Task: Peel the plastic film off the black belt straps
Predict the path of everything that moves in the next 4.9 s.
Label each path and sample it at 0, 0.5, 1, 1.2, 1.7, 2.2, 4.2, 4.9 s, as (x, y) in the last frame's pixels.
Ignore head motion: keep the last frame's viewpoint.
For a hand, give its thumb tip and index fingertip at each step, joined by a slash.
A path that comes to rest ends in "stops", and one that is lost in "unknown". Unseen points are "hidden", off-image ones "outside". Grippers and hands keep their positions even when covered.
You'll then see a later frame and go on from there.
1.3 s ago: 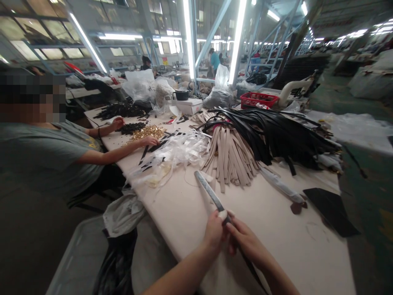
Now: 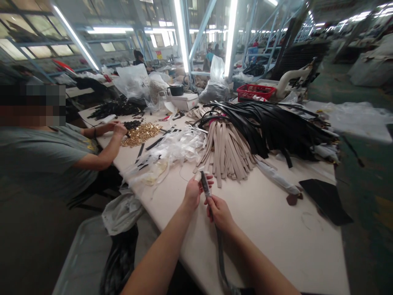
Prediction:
black belt strap: (221, 262) (222, 268) (215, 285) (216, 262) (218, 246) (236, 214) (238, 218) (238, 218)
black belt strap: hidden hidden hidden hidden hidden hidden (253, 214) (267, 237)
clear plastic sleeve: (216, 229) (219, 235) (209, 243) (210, 233) (214, 228) (216, 198) (240, 217) (240, 217)
clear plastic sleeve: hidden hidden hidden hidden hidden hidden (190, 156) (205, 190)
left hand: (204, 178)/(208, 179) (206, 180)/(211, 181) (209, 190)/(211, 191) (204, 189)/(208, 188) (208, 200)/(211, 198) (201, 201)/(197, 193) (197, 163)/(198, 165) (216, 215)/(219, 213)
right hand: (208, 197)/(205, 206) (209, 197)/(206, 206) (206, 177)/(204, 182) (194, 163)/(194, 168) (212, 139)/(212, 137) (248, 226)/(247, 236) (256, 233)/(248, 247) (216, 217)/(217, 219)

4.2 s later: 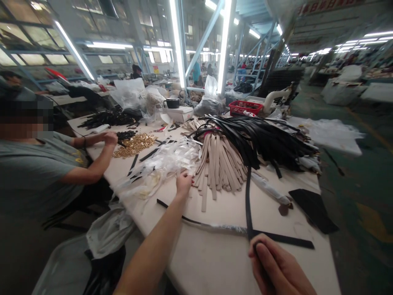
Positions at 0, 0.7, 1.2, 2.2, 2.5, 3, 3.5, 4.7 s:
black belt strap: (249, 225) (264, 249) (265, 253) (248, 251) (243, 270) (237, 269) (231, 272) (226, 268)
clear plastic sleeve: (187, 168) (202, 203) (203, 198) (199, 200) (201, 198) (203, 197) (206, 207) (210, 213)
left hand: (194, 175)/(195, 177) (214, 228)/(216, 227) (214, 215)/(215, 218) (212, 219)/(217, 222) (207, 211)/(214, 215) (212, 221)/(217, 223) (218, 232)/(226, 235) (216, 223)/(219, 224)
right hand: (254, 245)/(247, 260) (214, 231)/(214, 233) (215, 233)/(212, 248) (220, 236)/(219, 251) (221, 238)/(221, 258) (219, 247)/(219, 266) (221, 252)/(219, 266) (222, 262)/(218, 267)

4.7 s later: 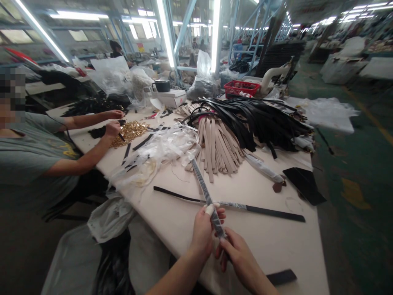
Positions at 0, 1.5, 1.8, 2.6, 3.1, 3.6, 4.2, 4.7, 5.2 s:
black belt strap: (223, 242) (214, 251) (219, 262) (221, 266) (214, 271) (219, 207) (219, 198) stops
black belt strap: hidden hidden hidden hidden hidden hidden hidden (291, 150) (277, 207)
clear plastic sleeve: (206, 195) (208, 228) (218, 248) (217, 250) (209, 257) (215, 210) (204, 192) (202, 193) (196, 195)
left hand: (212, 204)/(216, 205) (196, 177)/(204, 177) (206, 194)/(212, 194) (204, 190)/(210, 191) (215, 199)/(218, 199) (212, 221)/(217, 214) (195, 216)/(208, 201) (174, 208)/(180, 194) (170, 204)/(177, 192)
right hand: (219, 237)/(215, 242) (201, 209)/(199, 216) (204, 198)/(203, 211) (205, 202)/(202, 213) (212, 168)/(211, 175) (329, 152)/(321, 156) (272, 153)/(275, 152) (282, 149)/(274, 149) (211, 197)/(211, 192)

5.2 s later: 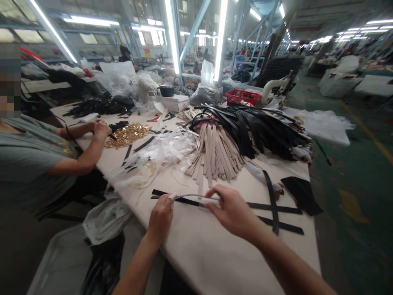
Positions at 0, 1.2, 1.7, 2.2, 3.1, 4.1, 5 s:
black belt strap: (274, 215) hidden (233, 253) (254, 241) (263, 250) (258, 261) (255, 261)
clear plastic sleeve: hidden hidden (192, 179) (189, 202) (188, 183) (190, 192) (188, 194)
left hand: (168, 208)/(176, 196) (181, 186)/(183, 179) (195, 183)/(193, 181) (183, 180)/(180, 178) (175, 138)/(170, 136) (200, 216)/(203, 217) (203, 216)/(206, 232)

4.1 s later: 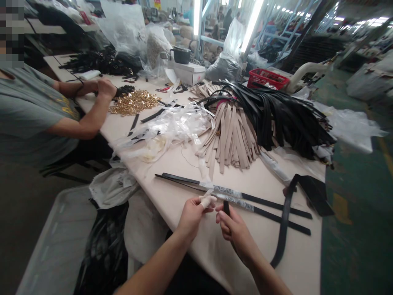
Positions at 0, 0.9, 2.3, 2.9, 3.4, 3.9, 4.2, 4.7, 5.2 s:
black belt strap: (278, 256) (278, 256) (274, 253) (258, 241) (246, 252) (244, 269) (241, 260) (232, 252) (233, 246)
clear plastic sleeve: (204, 174) (203, 176) (209, 171) (202, 173) (200, 174) (213, 177) (205, 185) (207, 185) (205, 188)
left hand: (214, 200)/(216, 201) (219, 202)/(221, 218) (214, 198)/(218, 204) (214, 200)/(217, 205) (220, 209)/(224, 212) (238, 229)/(253, 248) (224, 215)/(234, 227) (228, 227)/(236, 234) (229, 229)/(239, 238)
right hand: (219, 212)/(215, 215) (220, 214)/(212, 223) (215, 218)/(209, 223) (221, 219)/(215, 231) (223, 227)/(216, 239) unknown

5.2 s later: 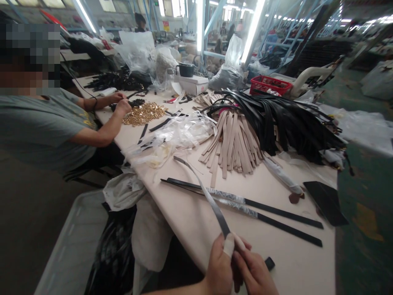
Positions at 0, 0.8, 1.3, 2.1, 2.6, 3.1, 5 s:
black belt strap: (233, 250) (230, 248) (233, 253) (227, 272) (227, 270) (222, 258) (242, 209)
clear plastic sleeve: (206, 193) (198, 184) (208, 184) (210, 215) (212, 223) (214, 236) (205, 193)
left hand: (229, 232)/(239, 243) (213, 203)/(220, 204) (199, 192)/(210, 196) (202, 191)/(210, 192) (205, 196)/(212, 195) (210, 201)/(214, 200) (233, 209)/(239, 206)
right hand: (233, 256)/(227, 269) (240, 263)/(235, 268) (212, 195)/(206, 202) (204, 203)/(203, 217) (206, 203)/(203, 213) (199, 160)/(195, 165) unknown

